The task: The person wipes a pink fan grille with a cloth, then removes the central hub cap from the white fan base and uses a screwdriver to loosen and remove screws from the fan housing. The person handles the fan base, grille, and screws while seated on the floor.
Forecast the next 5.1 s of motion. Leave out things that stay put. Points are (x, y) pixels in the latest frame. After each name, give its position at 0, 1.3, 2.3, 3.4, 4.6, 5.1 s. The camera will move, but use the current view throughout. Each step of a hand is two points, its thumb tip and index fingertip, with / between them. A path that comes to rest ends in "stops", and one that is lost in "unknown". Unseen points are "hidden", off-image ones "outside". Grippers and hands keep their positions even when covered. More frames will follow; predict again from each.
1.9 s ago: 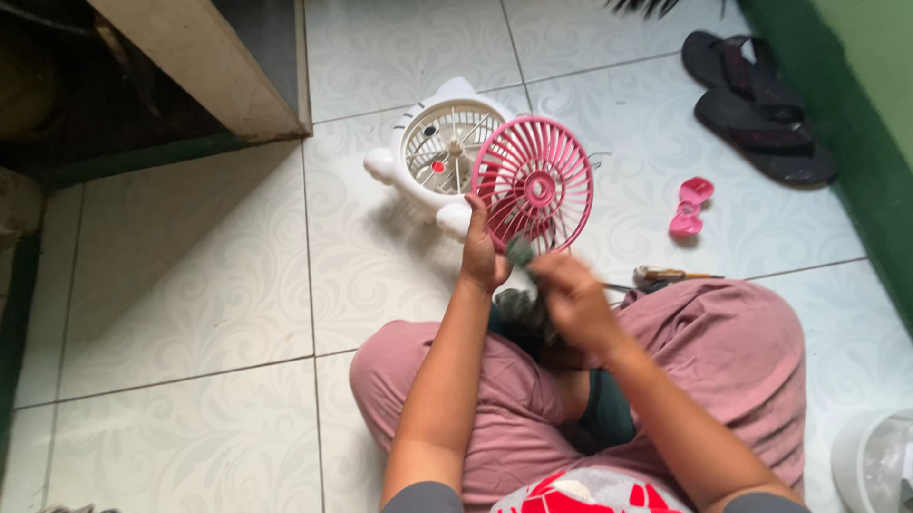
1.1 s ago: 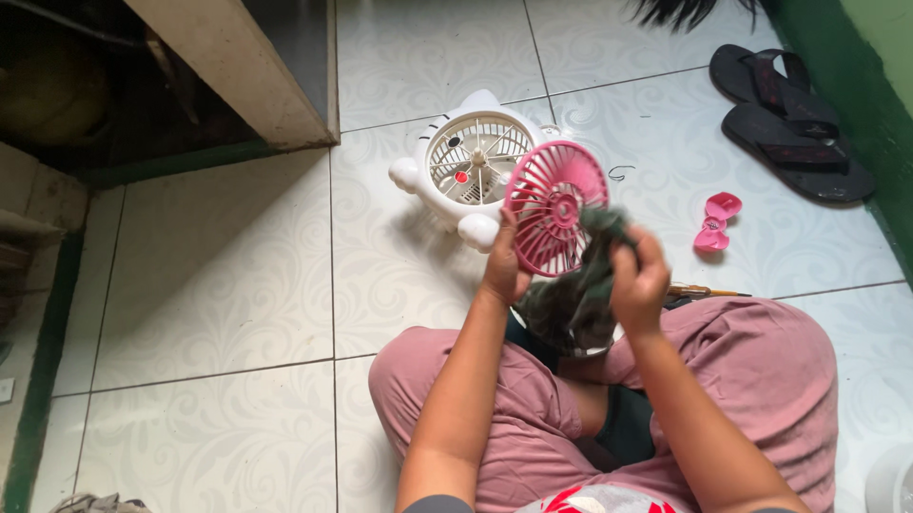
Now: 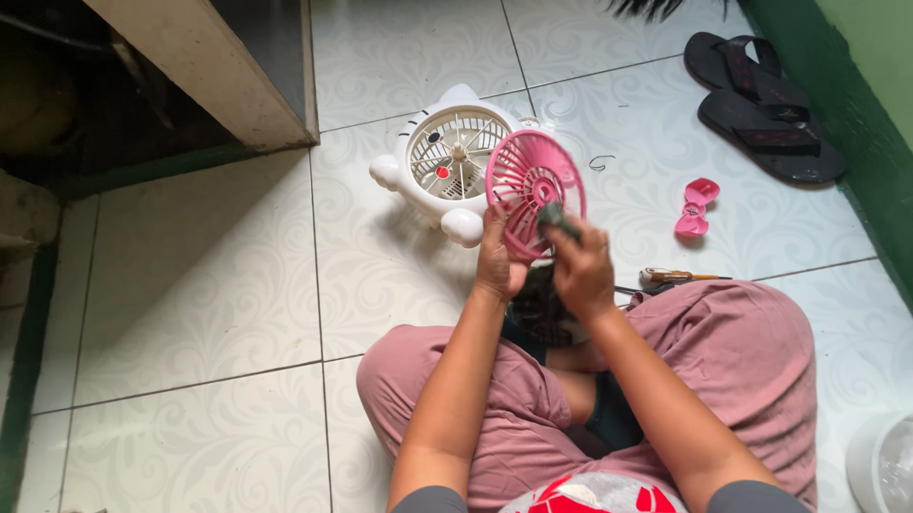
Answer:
pink round fan grille: (536, 192) (534, 247) (552, 223) (526, 193) (544, 203) (540, 187)
green plaid cloth: (539, 292) (550, 302) (566, 287) (538, 291) (549, 289) (545, 297)
left hand: (493, 207)/(508, 200) (533, 230)/(540, 219) (523, 227)/(524, 202) (476, 203)/(495, 192) (494, 207)/(531, 198) (479, 205)/(517, 188)
right hand: (561, 249)/(547, 226) (558, 209)/(544, 189) (608, 188)/(595, 187) (551, 244)/(543, 222) (565, 207)/(551, 190) (547, 228)/(538, 207)

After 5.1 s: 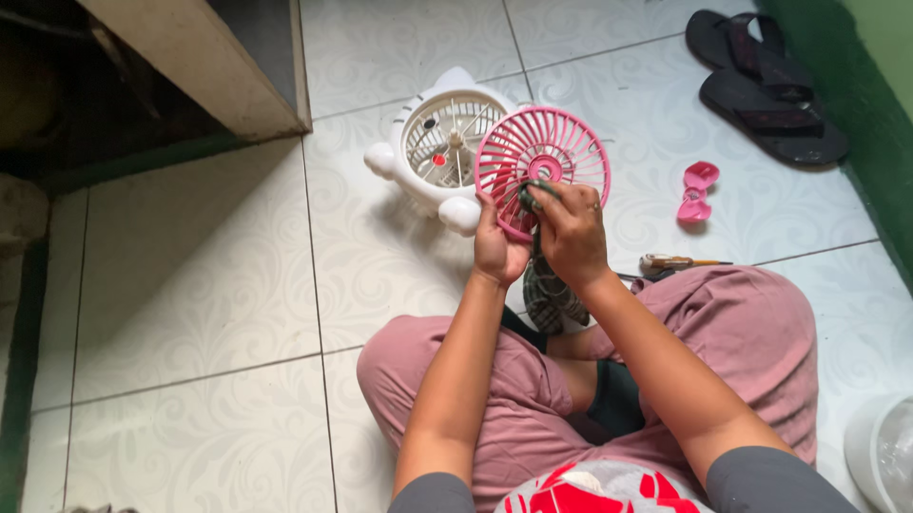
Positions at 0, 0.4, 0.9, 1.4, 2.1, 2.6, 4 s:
pink round fan grille: (542, 172) (544, 185) (557, 200) (548, 208) (561, 206) (561, 213) (526, 175)
green plaid cloth: (548, 285) (550, 283) (575, 281) (563, 292) (594, 273) (587, 272) (559, 279)
left hand: (480, 191)/(518, 174) (506, 195)/(533, 180) (514, 206)/(537, 190) (505, 199)/(532, 197) (511, 205)/(543, 198) (533, 207)/(538, 191) (469, 197)/(478, 185)
right hand: (549, 215)/(540, 193) (553, 187)/(545, 171) (598, 172)/(598, 150) (546, 233)/(533, 214) (554, 192)/(542, 166) (619, 179)/(616, 161) (573, 205)/(567, 181)

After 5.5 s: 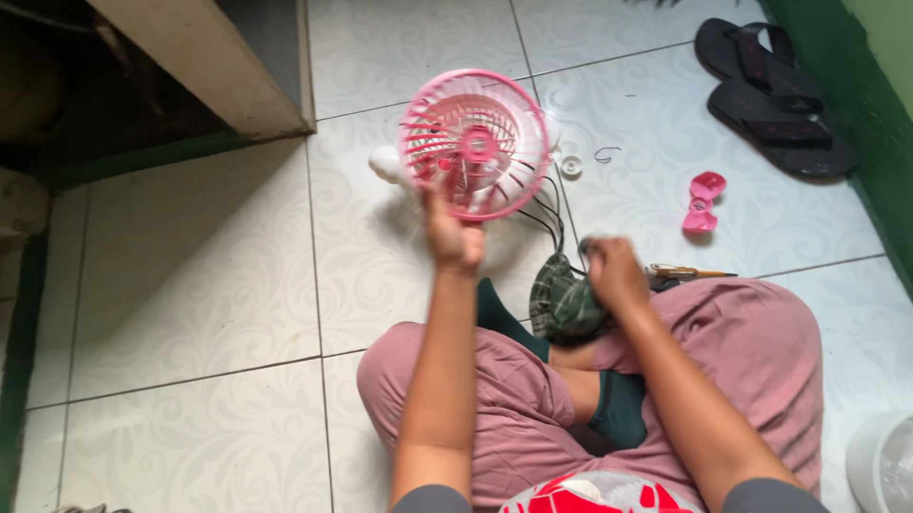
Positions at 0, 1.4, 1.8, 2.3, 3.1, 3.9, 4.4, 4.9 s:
pink round fan grille: (475, 144) (641, 164) stops
green plaid cloth: (569, 299) (597, 299) stops
white cat-shaped fan housing: (459, 150) (476, 146) (470, 144) (493, 151) (497, 197) (497, 209) (499, 212) (505, 209)
left hand: (425, 186)/(441, 163) (494, 212)/(491, 169) (483, 214)/(463, 161) (477, 205)/(449, 170) (434, 216)/(451, 218) (440, 239)/(440, 235) (437, 242)/(428, 240) (411, 209)/(388, 198)
right hand: (592, 250)/(589, 239) (645, 192)/(654, 196) (548, 236)/(552, 220) (579, 221)/(585, 194) (558, 241)/(566, 218) (555, 250)/(563, 218) (563, 250)/(575, 224) (689, 225)/(704, 233)

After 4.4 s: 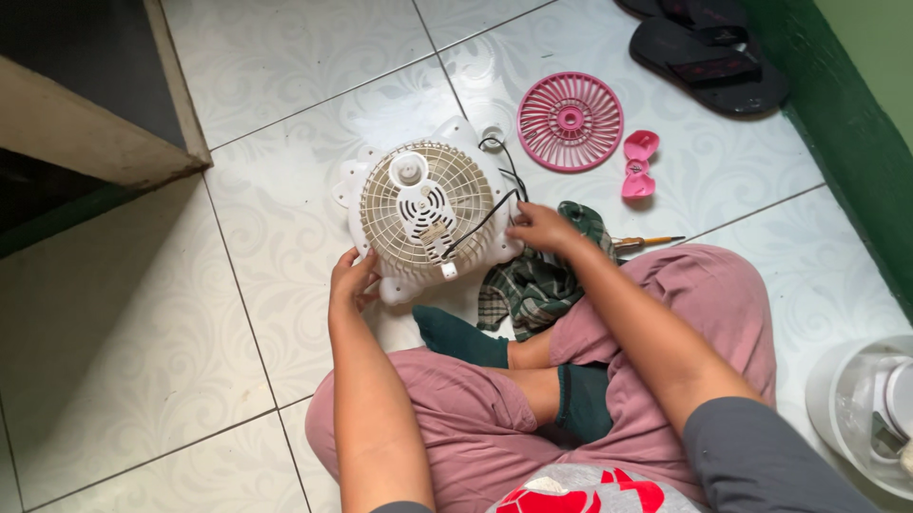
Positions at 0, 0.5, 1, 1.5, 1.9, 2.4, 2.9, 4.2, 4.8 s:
pink plastic bow: (639, 165) (631, 167) (626, 152) (578, 176) (570, 187) (616, 153) (628, 178) (625, 194) (625, 194)
bunch of small screws: hidden (629, 170) (624, 158) (575, 179) (561, 191) (547, 204) hidden hidden hidden
left hand: (375, 250)/(368, 248) (335, 226)/(307, 219) (556, 193)/(557, 181) (530, 181)/(550, 172) (536, 174)/(549, 165) (533, 182)/(557, 170) (480, 244)/(491, 245) (512, 231)/(523, 236) (514, 228)/(528, 241)
right hand: (508, 231)/(516, 201) (631, 179)/(648, 184) (637, 163)/(642, 161) (591, 182)/(592, 173) (576, 209)/(584, 189) (631, 156)/(638, 159) (633, 165)/(646, 158) (526, 249)/(524, 230) (529, 245)/(528, 228)

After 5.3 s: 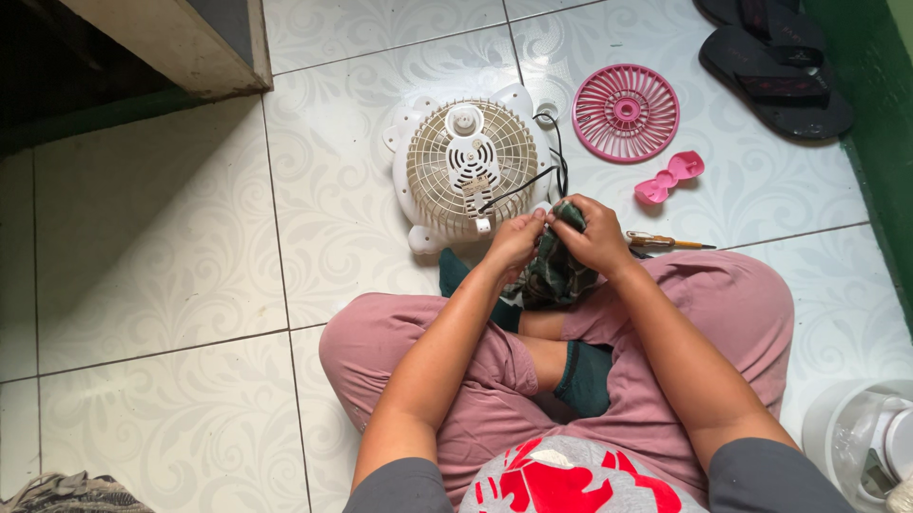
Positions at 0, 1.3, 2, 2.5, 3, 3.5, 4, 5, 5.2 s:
white cat-shaped fan housing: (469, 168) (469, 168) (469, 168) (469, 168) (469, 168) (469, 168) (469, 168) (527, 155) (523, 155)
bunch of small screws: hidden hidden hidden hidden hidden (447, 201) (440, 197) (462, 200) (466, 196)
left hand: (542, 210)/(547, 228) (552, 217)/(552, 222) (538, 208)/(540, 226) (545, 204)/(549, 225) (514, 176)/(526, 196) (430, 162)/(441, 175) (420, 169)/(436, 168) (446, 170)/(465, 169) (434, 161)/(476, 157)
right hand: (551, 220)/(556, 210) (562, 218)/(559, 217) (582, 220)/(593, 231) (553, 212)/(550, 207) (552, 210)/(555, 206) (545, 226)/(547, 220) (559, 231)/(550, 226) (600, 199)/(614, 176) (596, 185)/(605, 167)

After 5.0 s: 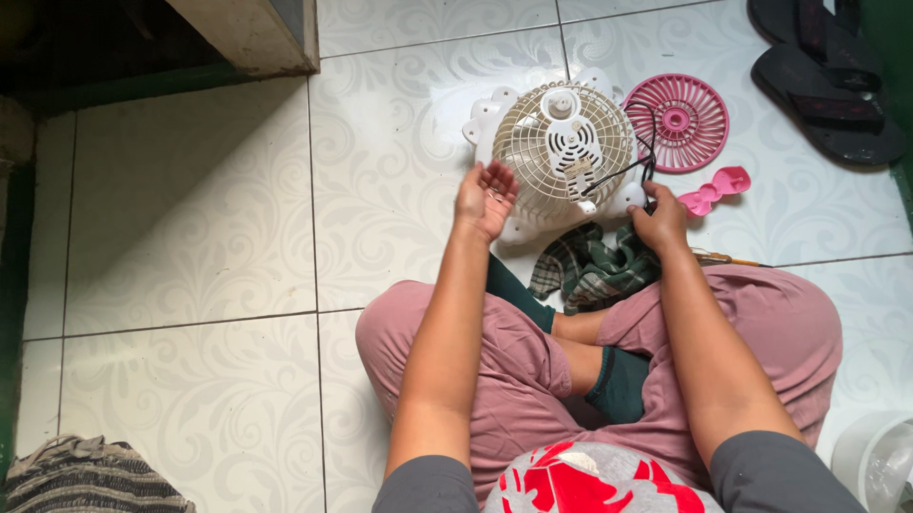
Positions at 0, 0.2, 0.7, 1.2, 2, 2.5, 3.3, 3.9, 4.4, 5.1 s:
white cat-shaped fan housing: (561, 154) (561, 153) (558, 153) (558, 153) (558, 153) (558, 153) (558, 153) (563, 164) (557, 175) (557, 175)
bunch of small screws: (494, 194) (501, 190) (529, 209) hidden hidden hidden (470, 187) (464, 191) (486, 185) hidden
left hand: (480, 163)/(499, 163) (472, 152)/(514, 151) (491, 154)/(552, 169) (559, 194)/(564, 206) (463, 153)/(472, 148) (454, 152)/(464, 145) (452, 158)/(471, 150) (429, 157)/(467, 144) (422, 151)/(487, 137) (474, 152)/(477, 147)
right hand: (632, 205)/(649, 182) (635, 189)/(646, 171) (537, 203)/(537, 197) (566, 206)/(571, 199) (521, 222)/(523, 218) (519, 227)/(522, 224) (525, 244)/(518, 231) (556, 181)/(575, 141) (498, 195)/(498, 184) (487, 156)/(491, 150)

